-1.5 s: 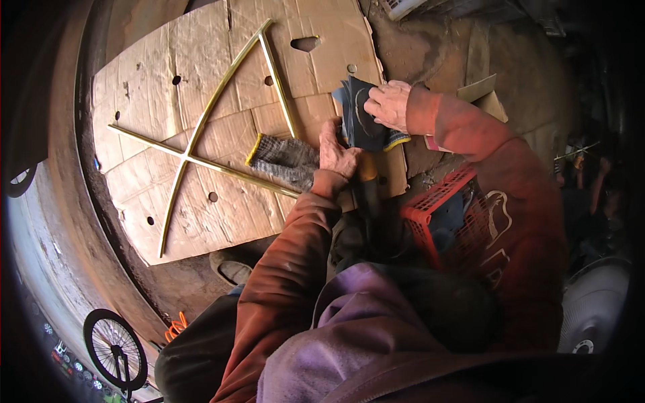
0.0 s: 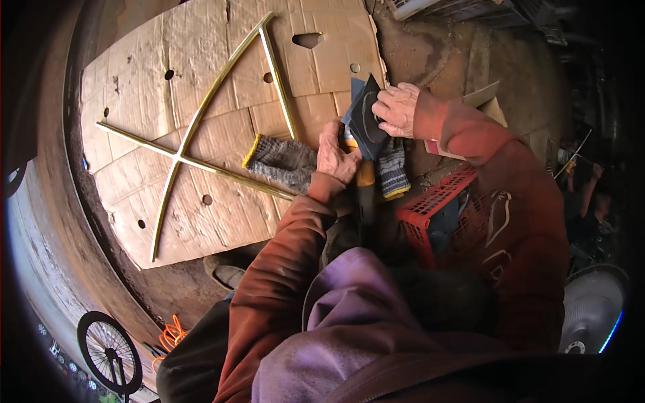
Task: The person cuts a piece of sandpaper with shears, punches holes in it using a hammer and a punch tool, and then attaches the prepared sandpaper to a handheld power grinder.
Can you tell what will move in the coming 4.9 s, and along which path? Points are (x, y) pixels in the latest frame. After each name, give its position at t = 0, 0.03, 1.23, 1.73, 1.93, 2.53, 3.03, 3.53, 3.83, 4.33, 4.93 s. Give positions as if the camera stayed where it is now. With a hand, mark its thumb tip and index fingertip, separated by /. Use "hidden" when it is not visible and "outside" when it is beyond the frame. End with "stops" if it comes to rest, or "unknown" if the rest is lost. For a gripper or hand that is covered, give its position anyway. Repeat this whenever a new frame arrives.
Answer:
stack of blue-grey sandpaper sheets: (365, 117) (365, 117) (343, 118) stops
left hand: (368, 144)/(347, 123) (368, 144)/(347, 122) (343, 75)/(342, 75) (325, 75)/(328, 78) (325, 76)/(327, 78) (328, 77)/(326, 79) (324, 86)/(322, 73) (324, 89)/(324, 78) (327, 85)/(328, 79) (317, 71)/(326, 64) (330, 77)/(333, 67)
right hand: (383, 124)/(382, 109) (383, 124)/(381, 110) (357, 98)/(364, 80) (343, 93)/(348, 71) (343, 93)/(349, 74) (348, 94)/(356, 87) (352, 98)/(358, 85) (356, 98)/(357, 82) (354, 97)/(355, 81) (355, 99)/(354, 92) (355, 97)/(358, 87)

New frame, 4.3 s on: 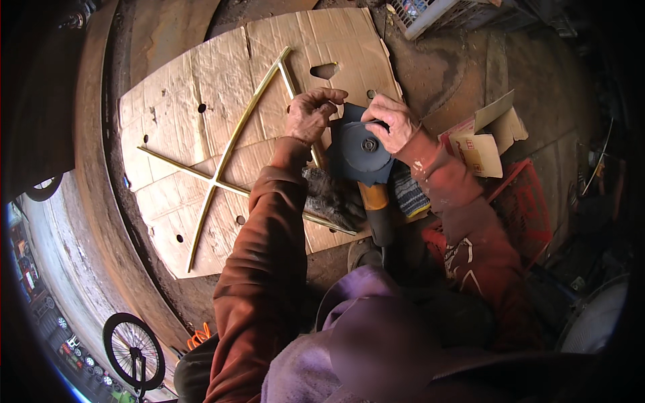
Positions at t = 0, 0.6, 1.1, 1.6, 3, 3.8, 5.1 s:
left hand: (334, 102)/(342, 94) (346, 107)/(348, 97) (347, 110)/(350, 100) (347, 115)/(347, 108) (336, 106)/(341, 111) (335, 110)/(338, 115) (344, 121)/(349, 122)

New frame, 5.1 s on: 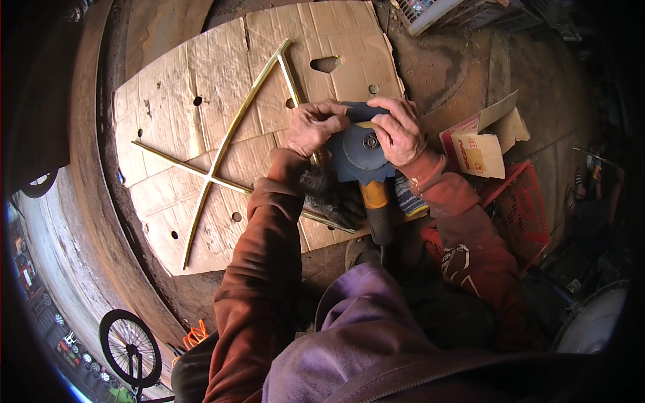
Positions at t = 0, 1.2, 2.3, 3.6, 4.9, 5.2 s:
left hand: (345, 116)/(350, 118) (333, 107)/(343, 106) (341, 117)/(335, 107) (345, 129)/(347, 122) (336, 112)/(335, 110) (337, 114)/(339, 108)

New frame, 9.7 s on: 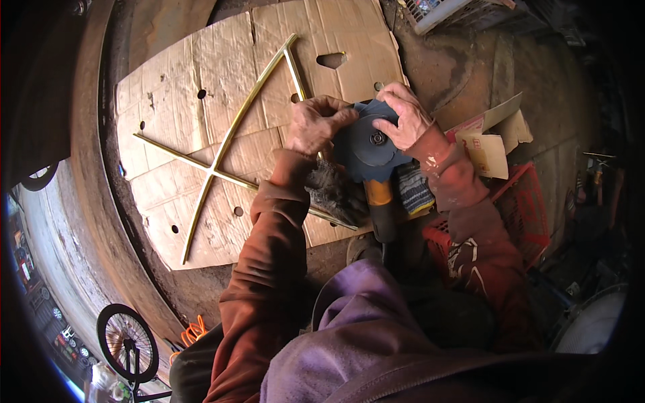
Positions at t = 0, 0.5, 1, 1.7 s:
left hand: (348, 112)/(347, 112) (331, 111)/(336, 108) (335, 115)/(335, 107) (346, 105)/(343, 107)
right hand: (378, 119)/(383, 104) (380, 126)/(377, 118) (379, 125)/(379, 119) (377, 125)/(375, 116)

